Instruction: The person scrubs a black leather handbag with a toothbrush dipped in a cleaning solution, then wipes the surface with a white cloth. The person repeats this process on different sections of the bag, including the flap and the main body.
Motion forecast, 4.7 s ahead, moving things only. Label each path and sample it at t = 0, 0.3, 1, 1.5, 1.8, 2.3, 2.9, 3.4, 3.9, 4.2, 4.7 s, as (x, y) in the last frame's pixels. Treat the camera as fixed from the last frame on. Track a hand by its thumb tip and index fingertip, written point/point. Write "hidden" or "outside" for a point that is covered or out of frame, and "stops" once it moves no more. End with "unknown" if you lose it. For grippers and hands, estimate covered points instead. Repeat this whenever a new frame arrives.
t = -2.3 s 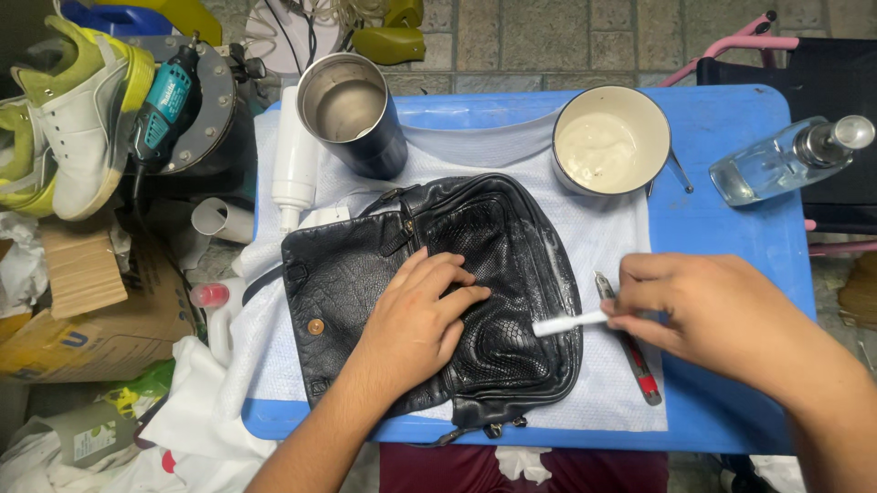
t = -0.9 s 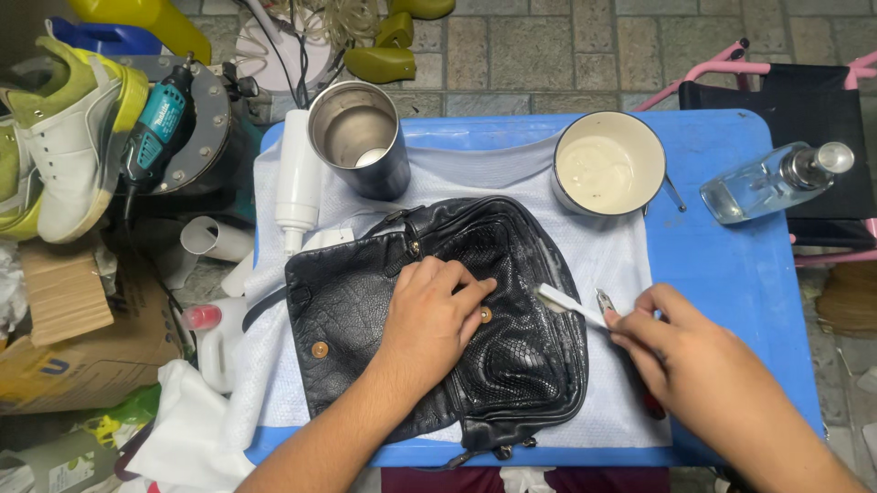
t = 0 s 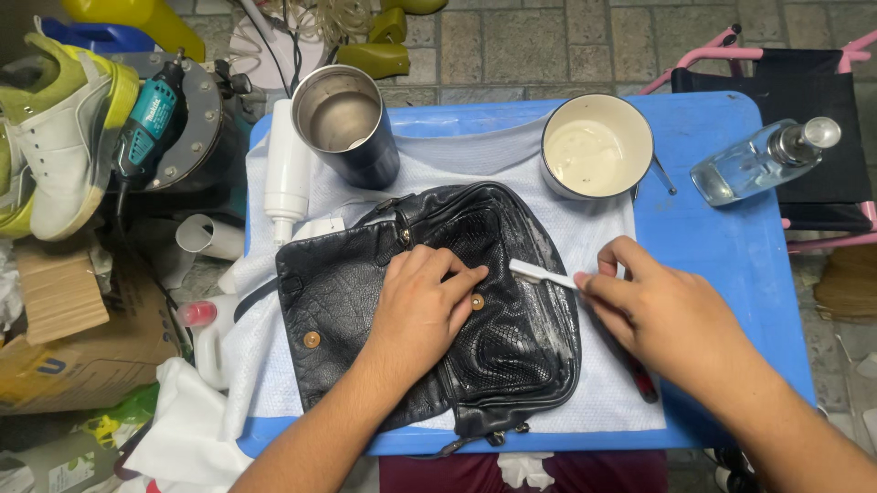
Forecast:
white toothbrush: (573, 283) (631, 357) (575, 376) (587, 375) (520, 383) (539, 384) (649, 292) (647, 167) (605, 373) (595, 367) (578, 371)
left hand: (476, 299)/(484, 270) (489, 331)/(490, 311) (509, 350)/(499, 340) (516, 343)/(509, 331) (517, 343)/(512, 331) (515, 346)/(512, 334) (540, 374)/(526, 344) (545, 356)/(524, 340) (534, 365)/(546, 345) (489, 383)/(488, 352) (480, 346)/(478, 340)
right hand: (592, 309)/(589, 292) (654, 375)/(636, 357) (617, 394)/(582, 365) (622, 403)/(588, 367) (576, 412)/(544, 386) (573, 399)/(544, 369) (689, 317)/(667, 285) (665, 186)/(657, 169) (647, 402)/(617, 370) (635, 394)/(596, 361) (621, 398)/(572, 366)

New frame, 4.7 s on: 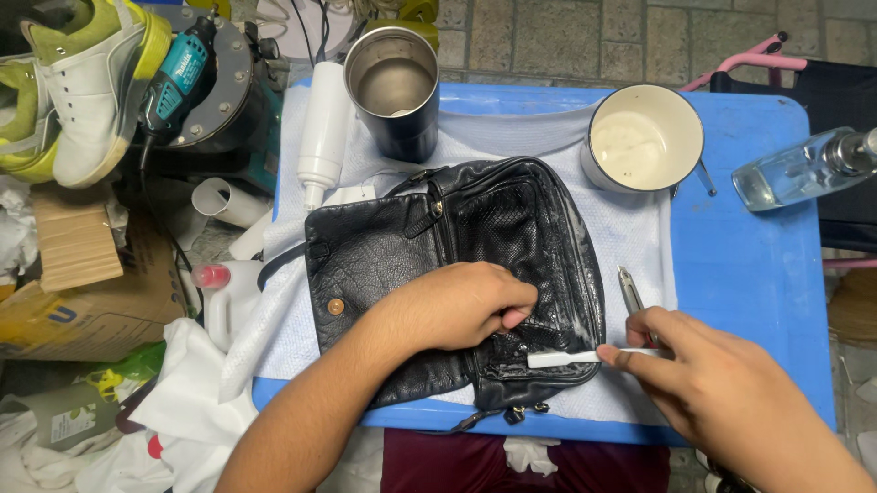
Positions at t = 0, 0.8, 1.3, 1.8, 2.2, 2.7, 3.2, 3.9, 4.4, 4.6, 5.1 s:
white toothbrush: (600, 356) (554, 366) (573, 349) (542, 375) (633, 353) (628, 328) (600, 259) (596, 222) (675, 184) (685, 161) (577, 192)
left hand: (505, 324)/(503, 317) (506, 329)/(517, 328) (506, 328)/(519, 321) (505, 318)/(501, 313) (501, 331)/(524, 319) (540, 339)/(519, 334) (518, 305)/(507, 295) (508, 296)/(503, 256) (486, 240)/(472, 193) (486, 229)/(482, 211) (469, 259)/(483, 236)
right hand: (642, 385)/(596, 350) (590, 392)/(558, 369) (608, 379)/(571, 341) (576, 400)/(544, 369) (692, 379)/(647, 349) (650, 355)/(633, 325) (621, 297)/(608, 271) (616, 256)/(602, 229) (691, 211)/(690, 194) (693, 183)/(699, 175) (623, 210)/(605, 189)

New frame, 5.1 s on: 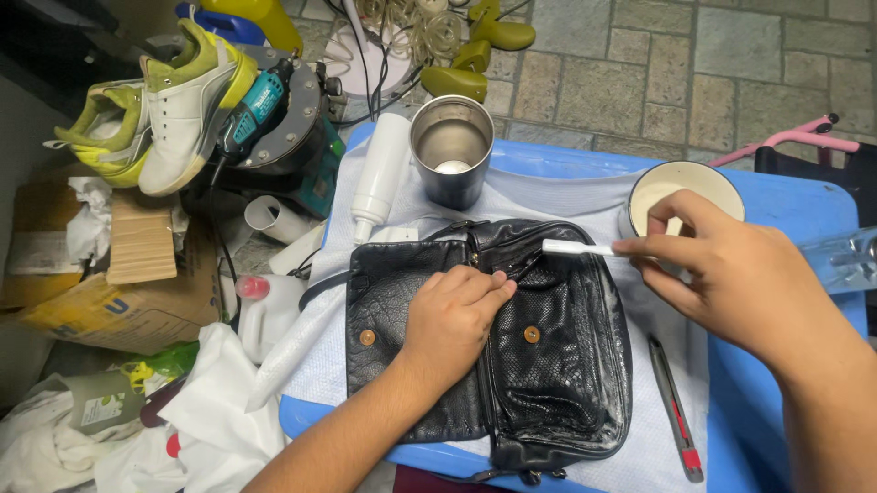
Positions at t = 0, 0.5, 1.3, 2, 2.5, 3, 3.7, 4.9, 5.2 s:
white toothbrush: (608, 251) (588, 235) (593, 250) (607, 273) (608, 273) (611, 273) (606, 284) (620, 299) (633, 345)
black leather handbag: (486, 342) (486, 344) (489, 348) (492, 357) (492, 367) (495, 369) (498, 369) (489, 371) (487, 361)
left hand: (494, 305)/(511, 284) (487, 318)/(503, 296) (495, 328)/(507, 308) (521, 293)/(516, 276) (514, 312)/(515, 305) (512, 323)/(519, 313) (513, 322)/(486, 322) (504, 302)/(510, 285) (499, 294)/(503, 276)
right hand: (653, 274)/(637, 251) (622, 254)/(585, 235) (611, 288)/(586, 252) (640, 309)/(618, 281) (624, 294)/(609, 277) (627, 310)/(607, 283) (628, 327)/(612, 297) (647, 348)/(628, 304) (651, 373)/(633, 336)

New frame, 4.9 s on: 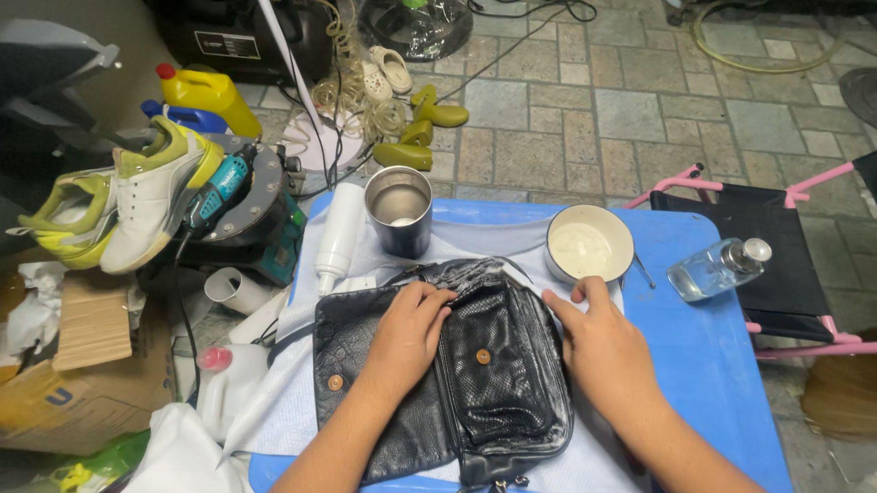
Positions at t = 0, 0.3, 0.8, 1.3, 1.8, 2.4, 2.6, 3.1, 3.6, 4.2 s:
white toothbrush: (543, 296) (559, 332) (580, 393) (559, 333) (597, 411) (516, 413) (552, 405) (586, 422) (512, 419) (601, 401)
black leather handbag: (443, 373) (440, 365) (436, 352) (434, 345) (430, 341) (427, 340) (426, 339) (428, 334) (430, 340) (435, 342)
left hand: (448, 310)/(452, 295) (444, 304)/(446, 288) (441, 297)/(444, 278) (440, 294)/(442, 270) (512, 390)/(511, 373) (507, 385)/(511, 369) (507, 384)/(509, 369) (510, 372)/(508, 364) (503, 375)/(514, 365) (498, 366)/(486, 360)
right hand: (570, 333)/(550, 299) (576, 352)/(558, 325) (605, 413)/(585, 388) (580, 349)/(565, 334) (638, 435)/(612, 414) (548, 439)/(519, 413) (589, 430)/(556, 404) (619, 460)/(589, 419) (543, 449)/(514, 418) (636, 411)/(616, 398)

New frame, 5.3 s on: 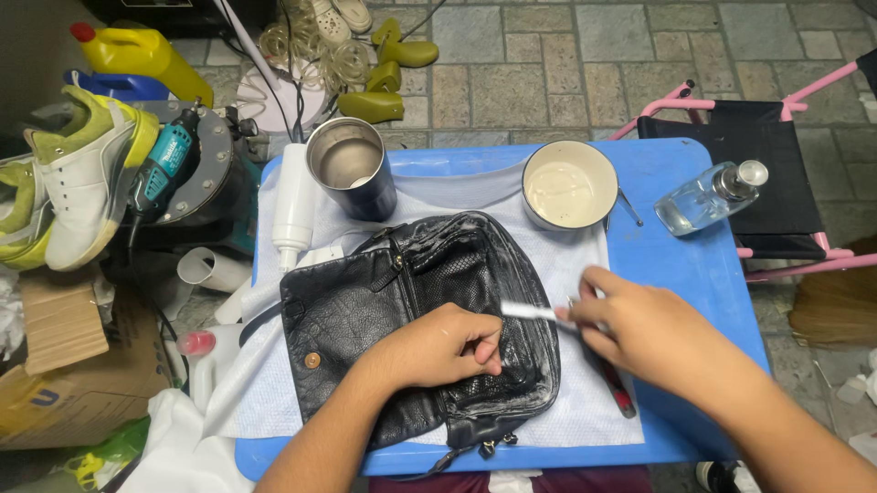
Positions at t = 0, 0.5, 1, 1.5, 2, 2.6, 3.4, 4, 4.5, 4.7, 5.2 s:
white toothbrush: (558, 315) (609, 200) (565, 271) (546, 294) (575, 360) (492, 393) (467, 198) (409, 227) (497, 233) (567, 266) (577, 330)
black leather handbag: (422, 331) (428, 334) (424, 325) (421, 329) (413, 322) (413, 326) (422, 328) (422, 330) (416, 330) (403, 322) (415, 338)
left hand: (492, 363)/(472, 356) (495, 366)/(472, 359) (503, 391)/(513, 367) (497, 394)/(499, 366) (508, 378)/(492, 356) (503, 367)/(496, 354) (508, 383)/(499, 370) (503, 382)/(498, 370) (499, 379)/(494, 367) (478, 365)/(485, 349) (404, 244)/(401, 232)
right hand: (580, 334)/(564, 316) (625, 244)/(617, 225) (613, 303)/(593, 283) (588, 331)/(576, 318) (631, 392)/(611, 375) (549, 396)/(509, 384) (515, 242)/(504, 223) (465, 254)/(450, 239) (560, 267)/(547, 246) (629, 306)/(615, 278) (544, 490)/(549, 478)

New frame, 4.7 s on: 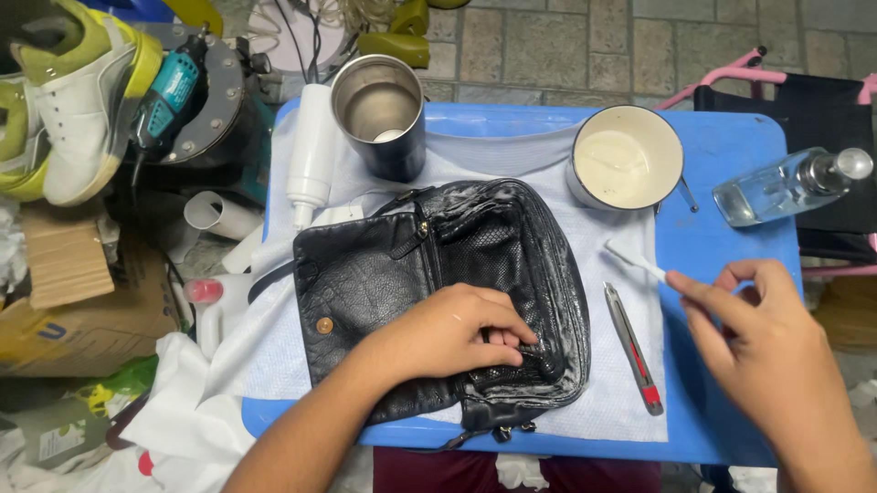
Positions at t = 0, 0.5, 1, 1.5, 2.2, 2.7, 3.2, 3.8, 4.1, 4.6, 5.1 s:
white toothbrush: (660, 274) (664, 336) stops
white wiping cloth: (529, 475) (529, 475) (524, 474) (590, 433) (493, 401) (507, 390) (559, 395) (564, 327) (548, 325) (555, 336) (563, 330)
black leather handbag: (441, 305) (453, 324) (453, 313) (452, 311) (452, 309) (449, 310) (449, 309) (456, 311) (451, 311) (446, 307) (444, 305)
left hand: (519, 361)/(527, 344) (452, 223)/(449, 208) (509, 400)/(503, 352) (499, 383)/(520, 349) (499, 363)/(513, 352) (497, 363)/(511, 354) (501, 368)/(504, 355) (503, 368)/(507, 358) (503, 368)/(509, 358) (501, 379)/(526, 373) (503, 376)/(528, 370)
right hand: (691, 314)/(678, 282) (567, 490)/(573, 478) (551, 486)/(546, 470) (622, 467)/(651, 450) (510, 480)/(490, 420) (499, 443)/(475, 389) (568, 438)/(556, 393) (567, 341)/(559, 310) (552, 332)/(549, 298) (562, 350)/(557, 316) (567, 365)/(568, 324)

